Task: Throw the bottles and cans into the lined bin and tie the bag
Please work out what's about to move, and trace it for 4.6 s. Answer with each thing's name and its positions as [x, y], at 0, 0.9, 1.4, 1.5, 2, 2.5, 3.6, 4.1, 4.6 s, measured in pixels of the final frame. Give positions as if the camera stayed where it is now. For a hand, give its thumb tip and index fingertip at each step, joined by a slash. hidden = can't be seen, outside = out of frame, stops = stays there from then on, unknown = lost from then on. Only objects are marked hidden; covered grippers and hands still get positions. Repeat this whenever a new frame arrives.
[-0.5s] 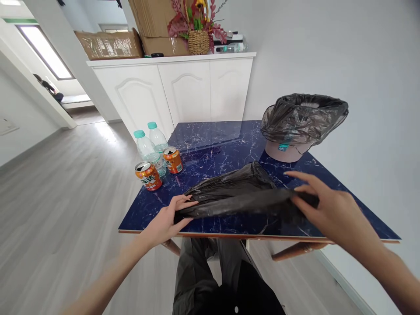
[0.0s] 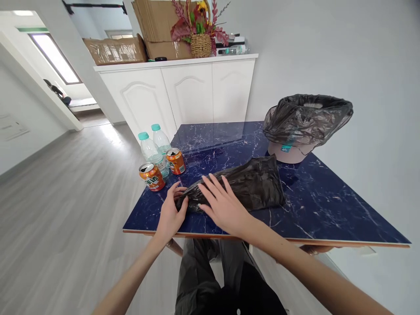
loose black plastic trash bag: [238, 186] [225, 189] [237, 199] [240, 194] [240, 200] [240, 194] [248, 201] [246, 193] [241, 192]
left hand: [187, 197]/[180, 183] [185, 199]/[182, 190] [207, 239]/[198, 196] [215, 240]/[205, 195] [240, 209]/[244, 190] [234, 199]/[239, 187] [231, 196]/[226, 201] [227, 185]/[226, 175] [223, 180]/[220, 172]
right hand: [201, 206]/[199, 186] [241, 176]/[242, 167] [206, 238]/[201, 191] [212, 213]/[207, 184] [242, 177]/[246, 156] [235, 188]/[235, 176] [268, 197]/[261, 201] [231, 200]/[230, 184] [230, 201]/[226, 187]

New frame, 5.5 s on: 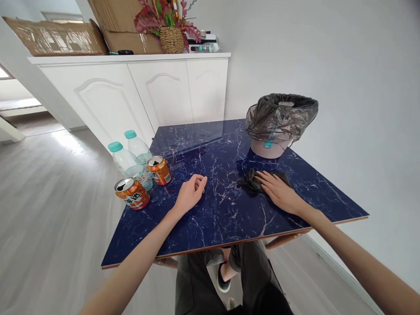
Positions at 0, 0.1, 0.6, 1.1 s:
loose black plastic trash bag: [264, 181] [273, 178] [307, 175] [305, 177]
right hand: [262, 188]/[252, 177] [272, 184]/[262, 174] [303, 181]/[291, 170] [285, 189]/[278, 173]

